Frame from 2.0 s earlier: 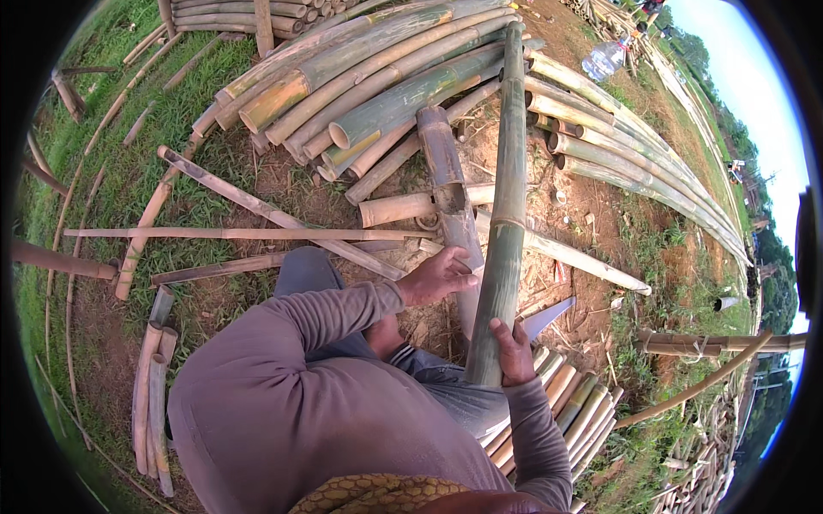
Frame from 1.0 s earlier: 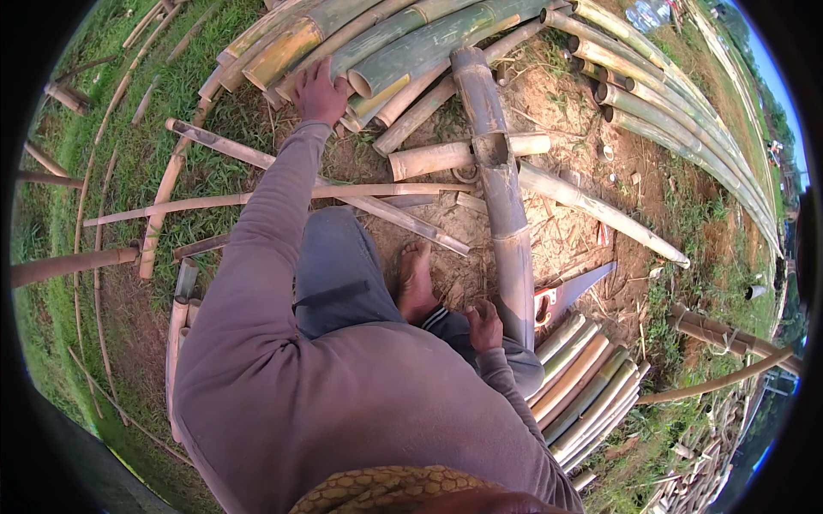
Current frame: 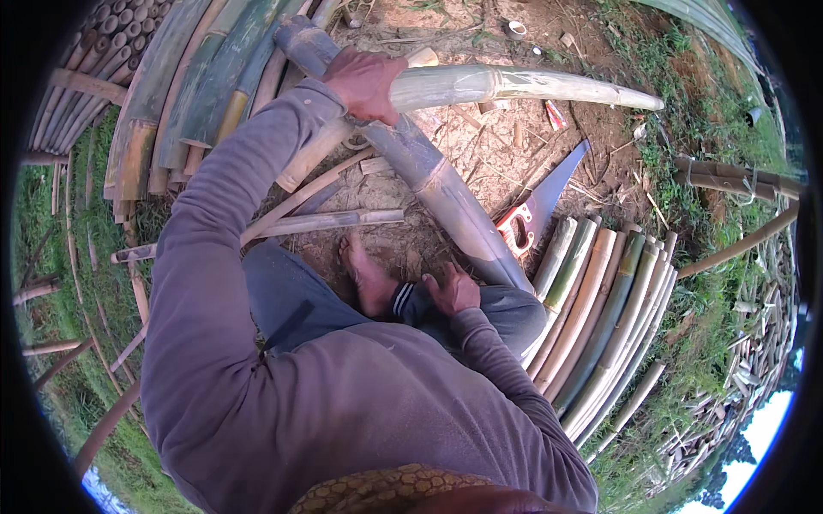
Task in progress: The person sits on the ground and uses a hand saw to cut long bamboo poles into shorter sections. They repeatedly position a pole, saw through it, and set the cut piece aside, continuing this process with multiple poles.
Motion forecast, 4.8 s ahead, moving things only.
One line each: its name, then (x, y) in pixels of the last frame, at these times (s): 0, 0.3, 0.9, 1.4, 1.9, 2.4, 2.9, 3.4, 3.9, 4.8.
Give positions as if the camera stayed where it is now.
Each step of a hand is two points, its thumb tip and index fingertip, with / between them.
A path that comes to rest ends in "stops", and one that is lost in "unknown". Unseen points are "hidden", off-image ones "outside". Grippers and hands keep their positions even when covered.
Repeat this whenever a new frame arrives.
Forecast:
pale grey-green bamboo pole: (508, 85) (304, 172) (219, 222) (173, 243) (173, 243) (173, 243) (183, 233) (225, 186) (242, 172) (316, 117)
split bamboo measuring slat: (276, 226) (276, 226) (276, 226) (270, 215) (246, 220) (247, 220) (231, 201) (254, 185) (253, 185) (243, 181)
long thin bamboo strip: (264, 224) (264, 224) (232, 260) (254, 257) (255, 264) stops
hand saw with orange handle: (539, 206) (539, 206) (539, 206) (539, 206) (539, 206) (539, 206) (539, 206) (539, 206) (539, 206) (552, 194)
left hand: (382, 116)/(390, 74) (180, 250)/(180, 197) (209, 269)/(192, 260) (234, 257)/(234, 260) (200, 223)/(203, 221) (188, 228)/(195, 228) (179, 247)/(191, 231) (185, 239)/(201, 233) (322, 133)/(306, 106) (325, 124)/(321, 100)
right hand: (427, 273)/(444, 261) (463, 189)/(487, 157) (346, 163)/(317, 132) (374, 212)/(380, 191) (391, 212)/(397, 194) (405, 198)/(418, 176) (416, 104)/(411, 81) (400, 106)/(386, 77) (381, 99)/(375, 72) (536, 194)/(540, 204)

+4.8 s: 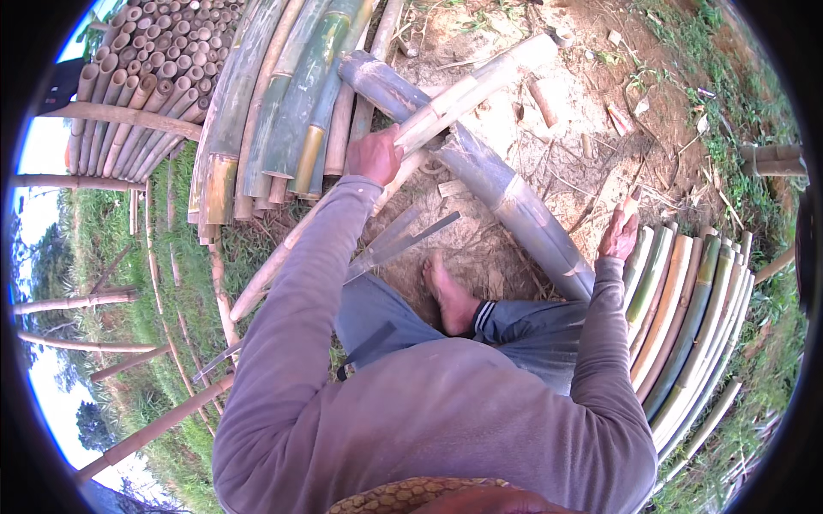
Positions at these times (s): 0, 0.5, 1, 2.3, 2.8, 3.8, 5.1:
pale grey-green bamboo pole: (392, 144) (390, 149) (390, 147) (348, 194) stops
split bamboo measuring slat: (328, 206) (332, 199) (339, 193) (366, 228) stops
hand saw with orange handle: (626, 206) (529, 130) (514, 115) (533, 182) (521, 154) (485, 111) (480, 106)
left hand: (402, 151)/(396, 128) (406, 146)/(397, 135) (407, 146)/(401, 132) outside outside outside (169, 408)/(99, 321)
right hand: (612, 208)/(617, 217) (561, 189)/(578, 165) (549, 151)/(560, 133) (528, 138)/(538, 120) (538, 142)/(549, 127) (534, 141)/(546, 126) (533, 145)/(541, 130)

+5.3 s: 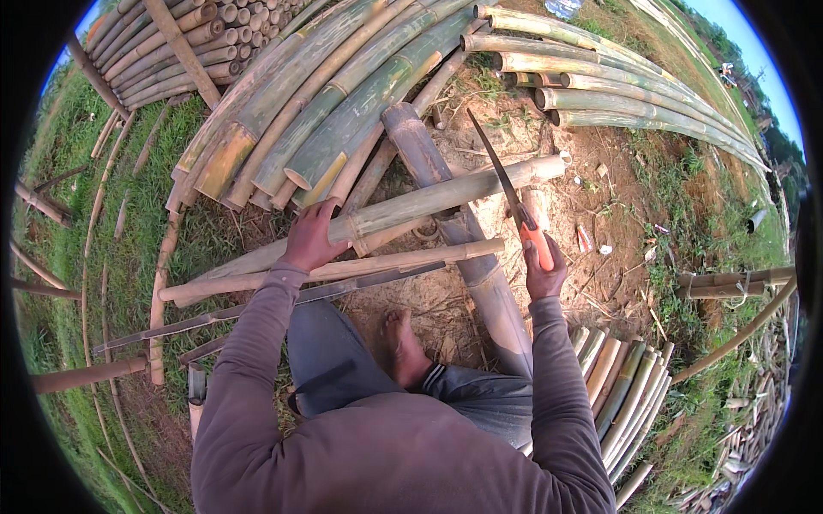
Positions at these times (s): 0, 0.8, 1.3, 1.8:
pale grey-green bamboo pole: (375, 217) (357, 225) (358, 213) (378, 204)
hand saw with orange handle: (516, 203) (503, 219) (497, 214) (495, 209)
left hand: (345, 240)/(336, 194) (306, 257)/(307, 221) (333, 237)/(316, 207) (409, 219)/(400, 189)
right hand: (529, 242)/(536, 232) (521, 267)/(528, 256) (510, 254)/(518, 243) (502, 253)/(515, 251)

